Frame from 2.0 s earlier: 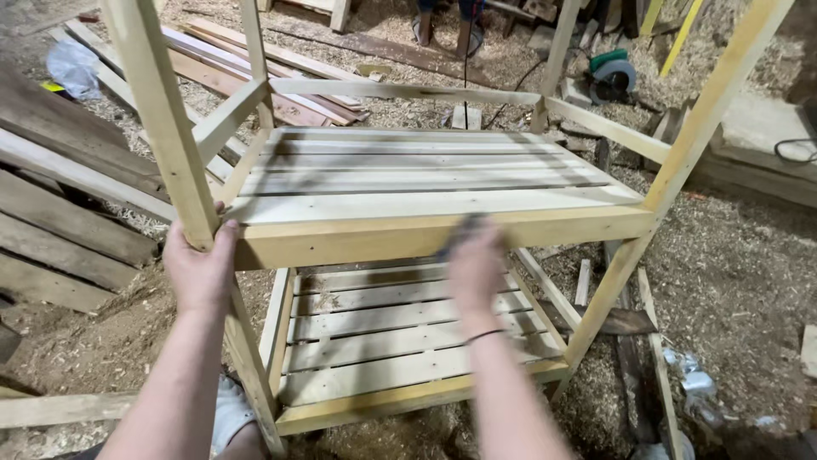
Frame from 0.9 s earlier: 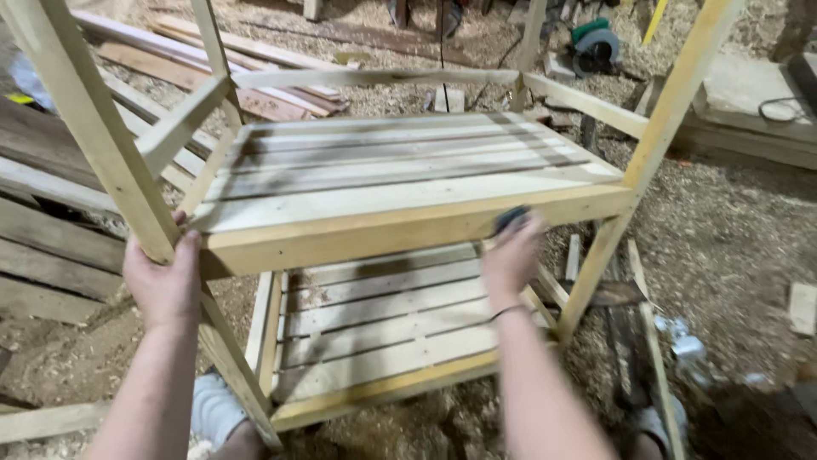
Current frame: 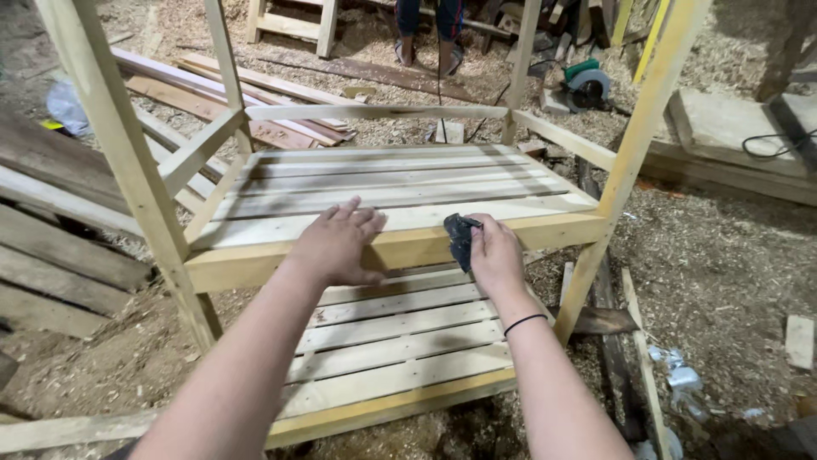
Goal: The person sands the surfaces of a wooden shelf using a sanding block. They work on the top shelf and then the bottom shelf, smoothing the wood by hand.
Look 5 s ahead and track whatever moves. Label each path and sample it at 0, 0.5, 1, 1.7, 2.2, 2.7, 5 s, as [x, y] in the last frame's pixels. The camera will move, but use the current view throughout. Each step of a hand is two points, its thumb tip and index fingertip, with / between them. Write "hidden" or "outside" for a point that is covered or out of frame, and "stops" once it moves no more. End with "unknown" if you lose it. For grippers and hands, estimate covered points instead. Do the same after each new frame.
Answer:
dark folded sandpaper: [461, 239] [461, 226] [525, 234] [436, 246] [461, 255] [475, 258] [588, 249]
left hand: [375, 284]/[380, 216] [392, 258]/[387, 221] [394, 273]/[383, 231] [389, 273]/[379, 230] [391, 275]/[378, 233] [388, 277]/[375, 236] [386, 281]/[373, 235]
right hand: [474, 228]/[468, 218] [467, 234]/[462, 208] [527, 250]/[522, 233] [426, 264]/[421, 246] [464, 263]/[462, 250] [475, 268]/[469, 258] [586, 253]/[575, 249]

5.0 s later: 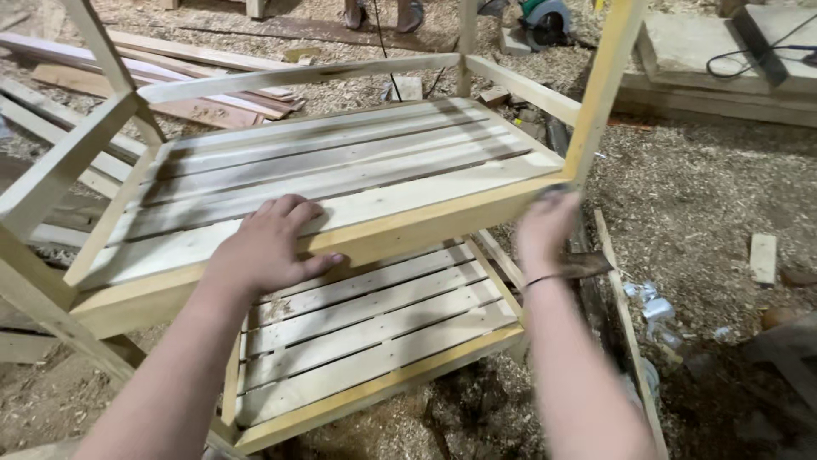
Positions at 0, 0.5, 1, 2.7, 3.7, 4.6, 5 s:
dark folded sandpaper: [553, 194] [509, 224] [490, 219] hidden hidden hidden [543, 220]
left hand: [340, 262]/[321, 213] [342, 260]/[322, 211] [340, 260]/[321, 214] [333, 265]/[316, 220] [387, 253]/[399, 199] [390, 252]/[396, 198] [394, 251]/[399, 199]
right hand: [551, 198]/[540, 196] [507, 222]/[505, 224] [497, 222]/[500, 218] [550, 195]/[549, 192] [537, 249]/[546, 244] [552, 240]/[570, 241] [537, 226]/[534, 231]

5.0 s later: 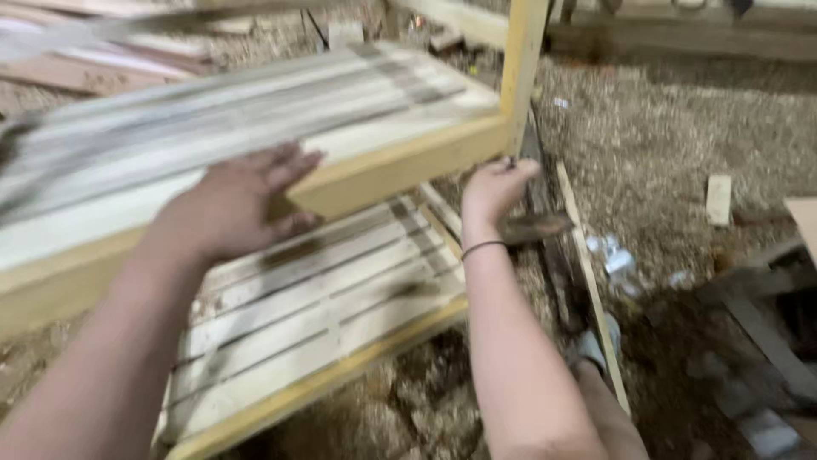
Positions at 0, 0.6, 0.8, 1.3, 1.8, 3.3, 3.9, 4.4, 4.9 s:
dark folded sandpaper: [500, 164] [507, 229] [509, 248] [512, 180] [513, 184] [493, 256] [503, 250] [489, 179] [487, 213]
left hand: [322, 218]/[323, 153] [322, 219]/[324, 157] [334, 228]/[311, 154] [357, 206]/[335, 152] [357, 205]/[335, 153] [352, 196]/[336, 135] [356, 192]/[338, 139] [353, 178]/[340, 140] [364, 197]/[340, 141]
right hand: [495, 171]/[492, 176] [501, 211]/[508, 204] [514, 240]/[513, 230] [506, 204]/[512, 172] [502, 194]/[511, 170] [486, 250]/[497, 231] [491, 248]/[491, 236] [502, 216]/[478, 192] [508, 229]/[507, 210]

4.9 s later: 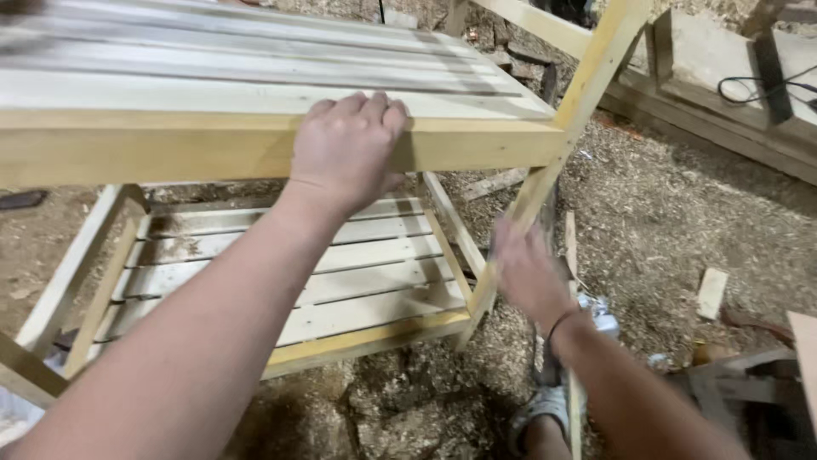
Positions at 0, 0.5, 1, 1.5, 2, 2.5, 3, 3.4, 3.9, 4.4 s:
dark folded sandpaper: [500, 238] [500, 235] [483, 266] [455, 185] [452, 187] [443, 243] [417, 223] [448, 223] [442, 213] [482, 205]
left hand: [393, 181]/[390, 115] [393, 171]/[387, 112] [407, 163]/[405, 146] [428, 187]/[412, 175] [414, 174]/[415, 177] [416, 184]/[432, 182] [416, 193]/[435, 192] [428, 211]/[416, 193] [428, 209]/[421, 196] [436, 225]/[407, 206]
right hand: [518, 259]/[521, 241] [522, 255]/[510, 216] [514, 258]/[492, 248] [489, 178]/[485, 165] [481, 205]/[482, 200] [449, 276]/[460, 258] [415, 237]/[435, 201] [481, 233]/[478, 207] [444, 235]/[474, 198] [512, 222]/[522, 207]

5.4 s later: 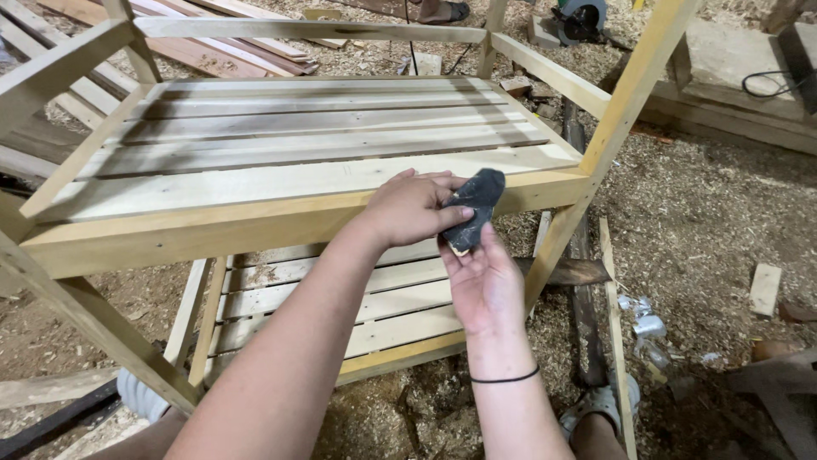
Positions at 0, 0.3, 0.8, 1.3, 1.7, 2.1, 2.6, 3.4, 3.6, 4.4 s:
dark folded sandpaper: [472, 210] [484, 216] [520, 249] [542, 251] [550, 229] hidden hidden [511, 306] [560, 269] [565, 216]
left hand: [469, 216]/[460, 221] [475, 229]/[448, 220] [489, 236]/[463, 161] [479, 230]/[454, 169] [476, 225]/[457, 168] [469, 220]/[454, 172] [465, 218]/[454, 169] [451, 210]/[438, 161] stops
right hand: [488, 223]/[468, 210] [494, 233]/[501, 214] [514, 265]/[510, 248] [558, 272]/[547, 246] [553, 269]/[566, 246] [539, 288]/[536, 269] [570, 257]/[549, 231] [537, 317]/[503, 298] [561, 279]/[547, 276] [557, 234]/[568, 248]

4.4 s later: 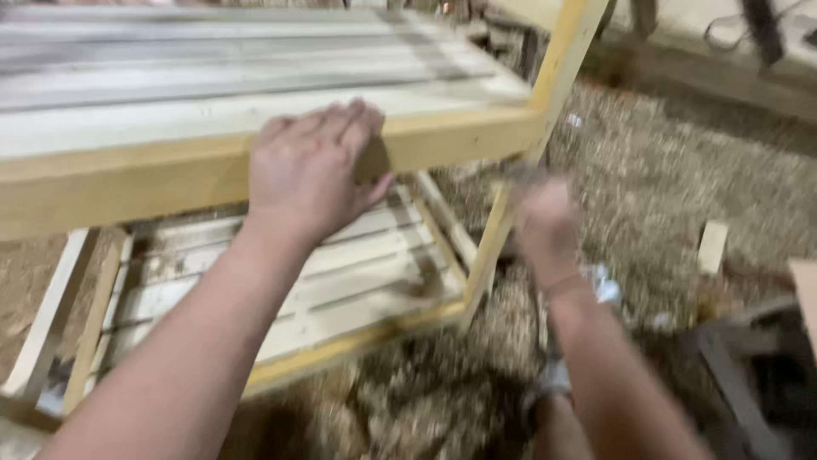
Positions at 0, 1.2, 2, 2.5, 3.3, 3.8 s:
dark folded sandpaper: [526, 176] [466, 278] hidden hidden [511, 235] [512, 230]
right hand: [517, 197]/[530, 212] [469, 296]/[461, 288] [523, 208]/[524, 204] [531, 213]/[531, 211] [509, 230]/[500, 231] [533, 222]/[521, 208]

